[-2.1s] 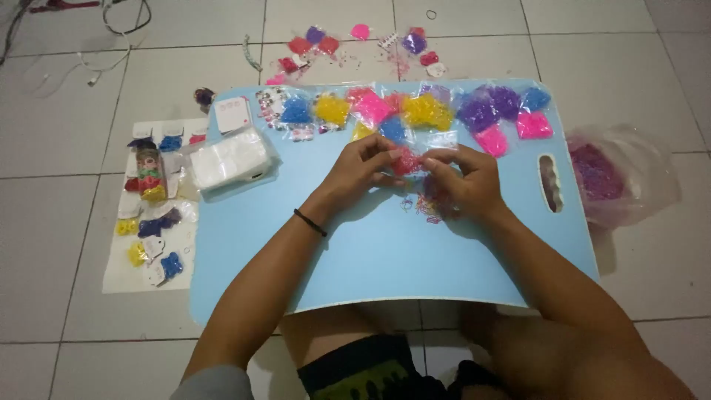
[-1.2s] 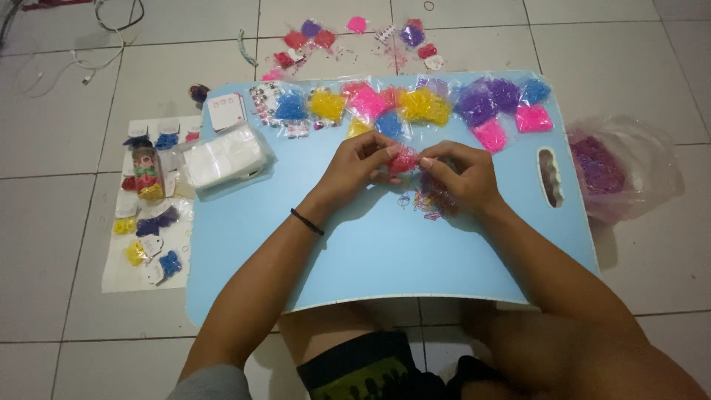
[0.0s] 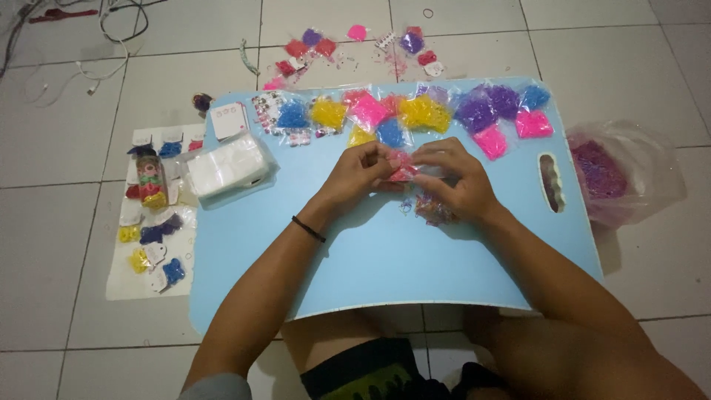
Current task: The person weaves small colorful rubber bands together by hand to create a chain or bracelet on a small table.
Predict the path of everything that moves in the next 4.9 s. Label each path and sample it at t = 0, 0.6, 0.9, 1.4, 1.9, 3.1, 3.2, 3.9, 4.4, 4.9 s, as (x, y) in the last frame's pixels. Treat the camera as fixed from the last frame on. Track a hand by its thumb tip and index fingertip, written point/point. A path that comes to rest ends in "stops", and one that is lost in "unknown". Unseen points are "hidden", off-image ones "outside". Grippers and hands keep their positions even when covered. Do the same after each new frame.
right hand: (418, 179)/(410, 161) (406, 186)/(401, 154) (407, 185)/(400, 158) (408, 186)/(405, 164) (408, 185)/(400, 162) (451, 158)/(432, 161) (452, 159)/(432, 161) (437, 165)/(434, 163) (437, 173)/(414, 160) (428, 178)/(417, 167)

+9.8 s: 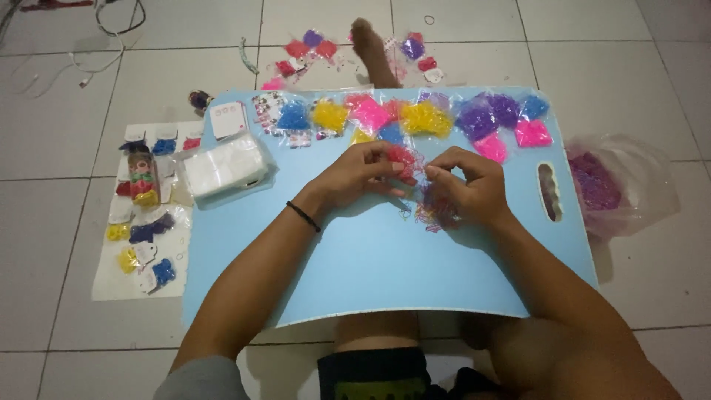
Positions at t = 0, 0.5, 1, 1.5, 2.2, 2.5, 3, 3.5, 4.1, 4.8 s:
right hand: (429, 173)/(425, 171) (465, 160)/(465, 153) (451, 184)/(449, 179) (442, 185)/(434, 175) (450, 165)/(448, 157) (464, 149)/(468, 139) (457, 156)/(459, 151) (460, 147)/(458, 152) (444, 172)/(421, 165) (441, 175)/(427, 169)

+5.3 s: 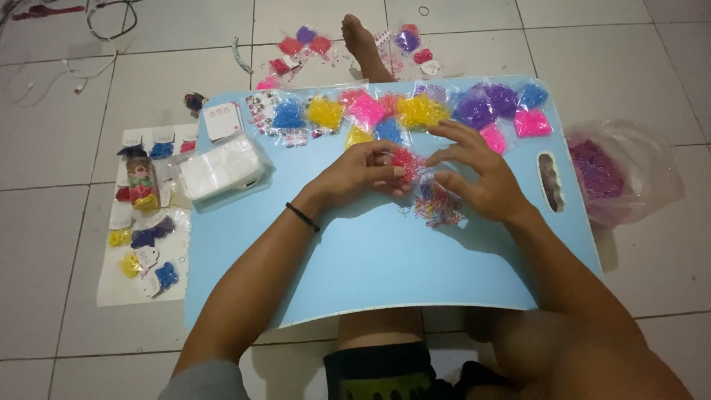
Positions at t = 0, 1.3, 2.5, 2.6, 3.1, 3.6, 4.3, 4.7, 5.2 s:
small clear bag of red rubber bands: (407, 166) (408, 165) (407, 165) (407, 165) (404, 169) (386, 132) (385, 137) (396, 151) (400, 153)
left hand: (401, 175)/(408, 157) (400, 173)/(407, 158) (400, 174)/(408, 155) (398, 173)/(406, 156) (398, 178)/(406, 159) (377, 138)/(389, 119) (380, 143)/(389, 122) (392, 155)/(398, 138) (398, 159)/(403, 142)
right hand: (435, 177)/(425, 167) (469, 135)/(462, 143) (458, 149)/(453, 149) (457, 147)/(453, 148) (460, 148)/(455, 150) (460, 147)/(455, 147) (399, 227)/(389, 205) (407, 214)/(403, 211) (449, 165)/(451, 163)

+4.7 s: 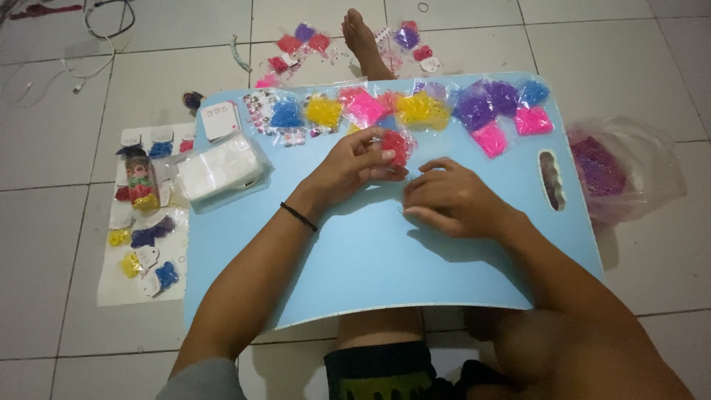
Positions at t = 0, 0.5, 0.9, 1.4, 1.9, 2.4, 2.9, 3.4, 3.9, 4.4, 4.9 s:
small clear bag of red rubber bands: (394, 149) (399, 151) (400, 153) (398, 153) (399, 155) (401, 155) (403, 162) (405, 166) stops
left hand: (390, 154)/(397, 136) (397, 157)/(401, 140) (398, 158)/(400, 140) (396, 158)/(400, 140) (395, 160)/(397, 143) (397, 162)/(400, 143) (402, 172)/(406, 149) (401, 170)/(406, 153) (403, 169)/(406, 157) stops
right hand: (406, 212)/(402, 210) (448, 163)/(450, 161) (434, 169)/(438, 164) (445, 162)/(442, 158) (472, 133)/(474, 129) (473, 135)/(462, 143) (443, 165)/(416, 151) (433, 173)/(423, 159) (432, 173)/(423, 164) stops

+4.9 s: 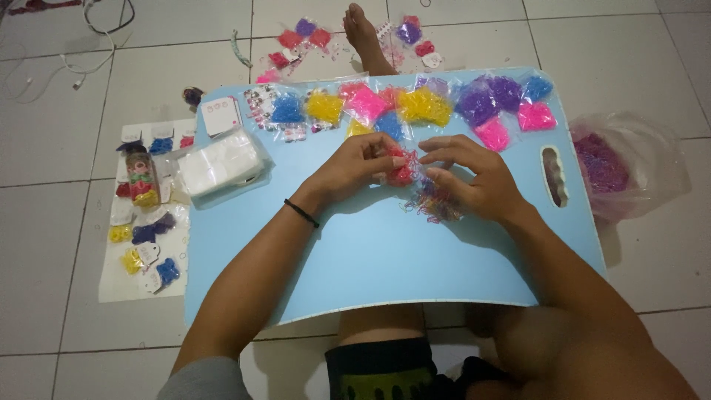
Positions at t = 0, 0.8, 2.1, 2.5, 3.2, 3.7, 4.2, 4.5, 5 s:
right hand: (433, 172)/(421, 164) (428, 174)/(420, 169) (420, 186)/(409, 162) (417, 190)/(405, 161) (423, 184)/(418, 168) (433, 165)/(440, 165) (439, 158)/(431, 155) (471, 130)/(469, 148) (457, 144)/(454, 147)

